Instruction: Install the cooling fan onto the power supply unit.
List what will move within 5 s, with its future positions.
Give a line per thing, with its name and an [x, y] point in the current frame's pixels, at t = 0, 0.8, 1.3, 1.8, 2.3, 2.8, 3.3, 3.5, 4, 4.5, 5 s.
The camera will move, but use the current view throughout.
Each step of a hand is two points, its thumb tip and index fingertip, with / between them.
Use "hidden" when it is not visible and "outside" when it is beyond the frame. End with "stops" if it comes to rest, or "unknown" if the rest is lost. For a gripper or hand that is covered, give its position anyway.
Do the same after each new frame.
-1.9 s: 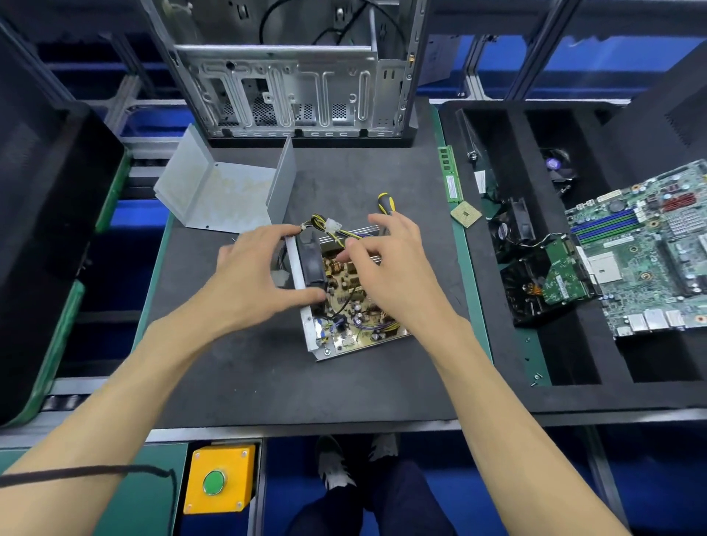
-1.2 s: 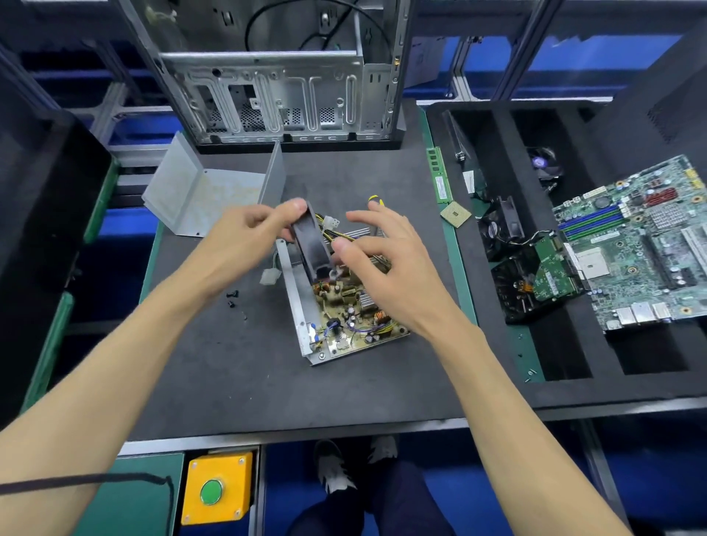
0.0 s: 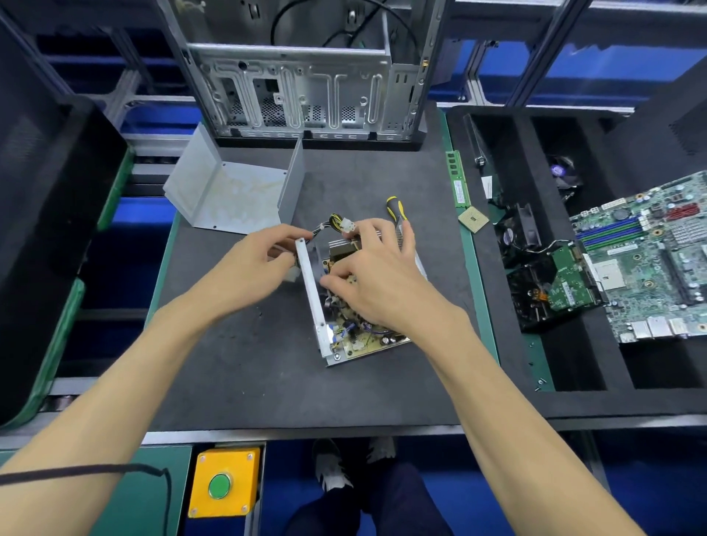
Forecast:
silver power supply unit: [356, 307] [372, 313] [371, 307] [372, 305] [371, 299] [371, 302] [373, 294] [374, 294] [374, 295] [372, 301] [380, 294]
left hand: [285, 254]/[316, 236] [383, 295]/[393, 271] [379, 272]/[391, 279] [388, 284]/[396, 284] [374, 314]/[374, 317] [379, 313]/[382, 313] [396, 313]/[403, 310] [403, 318]/[408, 307] [405, 312]/[403, 309] [387, 299]/[387, 312] [371, 322]/[373, 320]
right hand: [318, 271]/[328, 288] [405, 251]/[389, 248] [407, 259]/[412, 239] [432, 273]/[410, 267] [435, 279]/[413, 269] stops

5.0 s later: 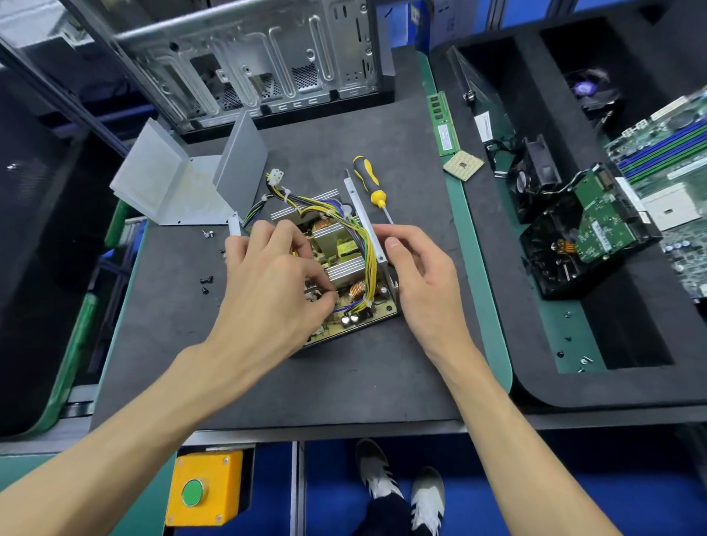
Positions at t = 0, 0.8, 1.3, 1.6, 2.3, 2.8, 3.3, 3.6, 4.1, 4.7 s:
left hand: [330, 300]/[327, 297] [329, 290]/[329, 294] [331, 279]/[323, 291] [324, 293]/[323, 302] [324, 288]/[324, 298] [324, 288]/[320, 300] [324, 292]/[315, 301] [325, 286]/[322, 297] [337, 289]/[320, 291] [325, 289]/[313, 294]

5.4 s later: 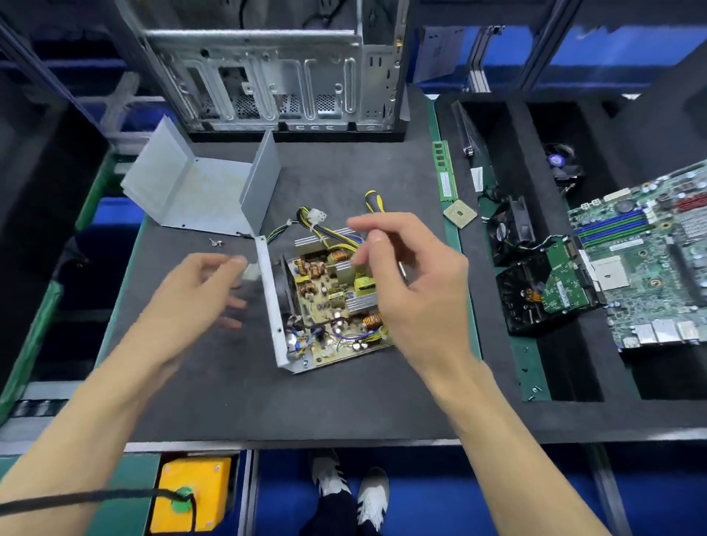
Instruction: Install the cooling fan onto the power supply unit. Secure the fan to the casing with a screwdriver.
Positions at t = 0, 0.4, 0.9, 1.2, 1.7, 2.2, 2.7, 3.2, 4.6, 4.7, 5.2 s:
silver power supply unit: [329, 301] [330, 287] [330, 286] [332, 286] [332, 281] [335, 291] [337, 291] [358, 284] [353, 280] [350, 278] [346, 284]
black cooling fan: [289, 290] [288, 283] [286, 276] [282, 274] [313, 257] [316, 268] [315, 268] [338, 284] [350, 268] [348, 267] [347, 263]
yellow and black screwdriver: [374, 202] [374, 202] [374, 202] [374, 202] [374, 202] [374, 202] [374, 202] hidden [345, 175] [347, 179] [351, 175]
small black screw: hidden hidden hidden hidden hidden hidden hidden hidden [189, 281] [189, 281] [204, 292]
left hand: [238, 259]/[236, 261] [260, 292]/[244, 253] [264, 314]/[255, 263] [257, 283]/[250, 268] [256, 248]/[243, 230] [243, 260]/[232, 244] [298, 235]/[307, 249] [296, 279]/[312, 285] [302, 276]/[325, 287] [272, 268]/[300, 286] [207, 299]/[204, 304]
right hand: [376, 234]/[352, 226] [290, 281]/[292, 302] [242, 292]/[268, 289] [266, 305]/[275, 288] [328, 256]/[311, 231] [330, 256]/[303, 254] [334, 250]/[322, 243] [328, 245]/[312, 250] [342, 152]/[332, 144] [344, 157]/[334, 149] [351, 149]/[337, 142]

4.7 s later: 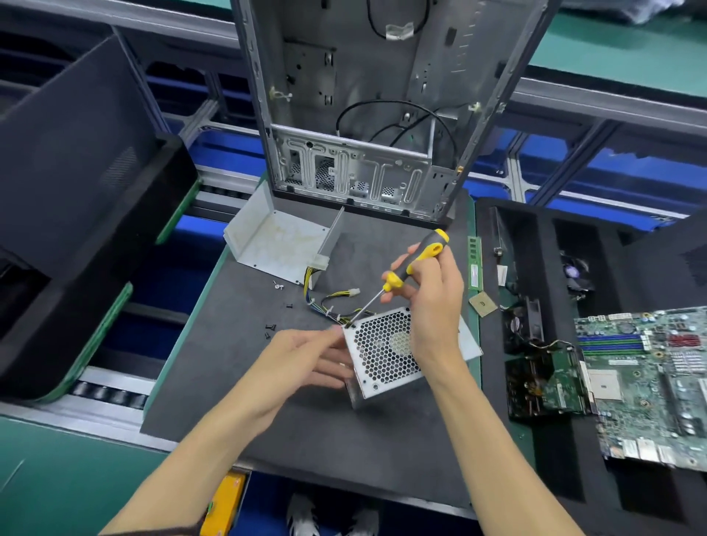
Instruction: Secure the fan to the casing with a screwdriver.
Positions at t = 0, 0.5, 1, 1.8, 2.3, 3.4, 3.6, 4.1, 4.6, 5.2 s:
yellow and black screwdriver: [404, 271] [405, 270] [409, 268] [414, 263] [415, 263] [442, 290] [441, 288] [441, 288] [439, 287] [433, 287]
small black screw: [273, 327] [268, 329] [321, 314] [344, 286] [346, 289] [363, 322] stops
left hand: [337, 330]/[354, 348] [265, 333]/[263, 337] [319, 315]/[321, 319] [336, 290]/[341, 288] [338, 276]/[346, 277] [363, 352]/[370, 339] [363, 352]/[369, 333] stops
right hand: [412, 264]/[405, 256] [417, 259]/[408, 252] [421, 257]/[414, 251] [430, 261]/[427, 249] [433, 260]/[431, 248] [460, 281]/[454, 271] [460, 279]/[454, 270] [462, 280]/[455, 269] [458, 279]/[450, 268] [449, 276]/[445, 268]

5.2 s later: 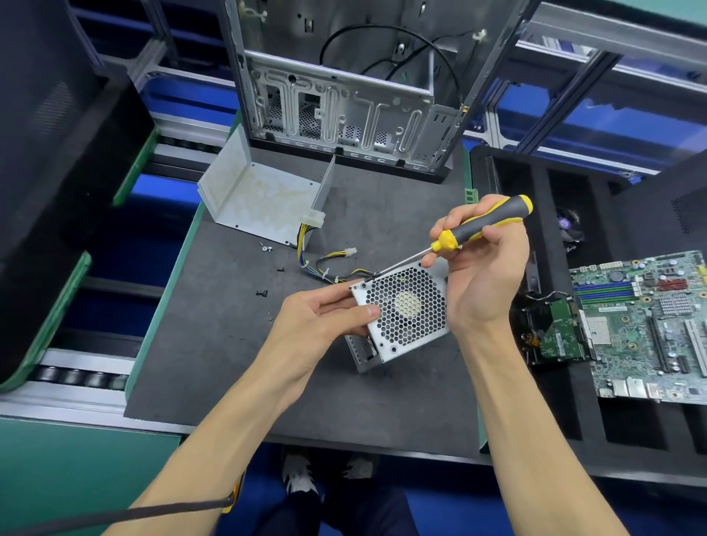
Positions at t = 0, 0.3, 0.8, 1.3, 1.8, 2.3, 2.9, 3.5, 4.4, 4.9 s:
yellow and black screwdriver: [460, 235] [455, 219] [423, 214] [380, 211] [396, 208] [388, 213] [387, 229] [420, 220] [396, 215] [464, 221]
small black screw: [262, 293] [262, 293] [262, 293] [262, 293] [262, 293] [262, 293] [262, 293] [262, 293] [325, 268] [379, 247]
left hand: [376, 312]/[382, 289] [378, 312]/[382, 288] [378, 314]/[381, 288] [377, 313]/[378, 289] [377, 314]/[379, 292] [376, 313]/[379, 295] [377, 313]/[380, 296] [343, 285]/[351, 278] [257, 292]/[265, 294] [363, 252]/[369, 248]
right hand: [476, 223]/[469, 214] [467, 210]/[461, 189] [426, 211]/[417, 187] [371, 215]/[369, 192] [402, 174]/[372, 135] [399, 170]/[368, 150] [366, 180]/[396, 179] [480, 137]/[473, 176] [436, 152]/[436, 180] [524, 160]/[521, 192]

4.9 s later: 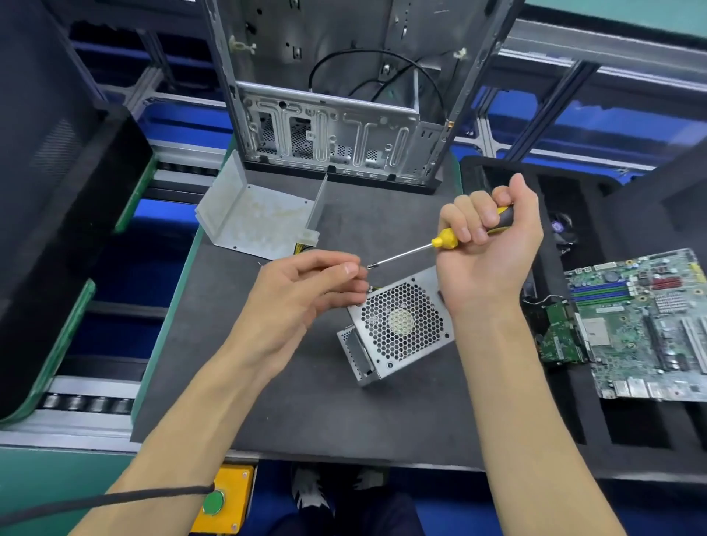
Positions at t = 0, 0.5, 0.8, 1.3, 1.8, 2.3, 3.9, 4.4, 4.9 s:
yellow and black screwdriver: [451, 236] [471, 256] [467, 256] [498, 242] [496, 251] [495, 257] [491, 252] [503, 248] [516, 243]
small black screw: [369, 266] [389, 284] [391, 284] [403, 286] [412, 287] [417, 274] hidden hidden [439, 260]
left hand: [354, 272]/[360, 267] [376, 290]/[379, 281] [382, 286]/[383, 276] [395, 280]/[403, 281] [401, 292]/[406, 291] [397, 268]/[407, 267] [415, 262]/[412, 243] [408, 292]/[405, 291] [409, 293]/[411, 281]
right hand: [503, 176]/[502, 208] [530, 196]/[529, 229] [528, 199]/[526, 234] [569, 173]/[565, 212] [561, 191]/[555, 224] [562, 206]/[560, 235] [559, 202]/[555, 232] unknown

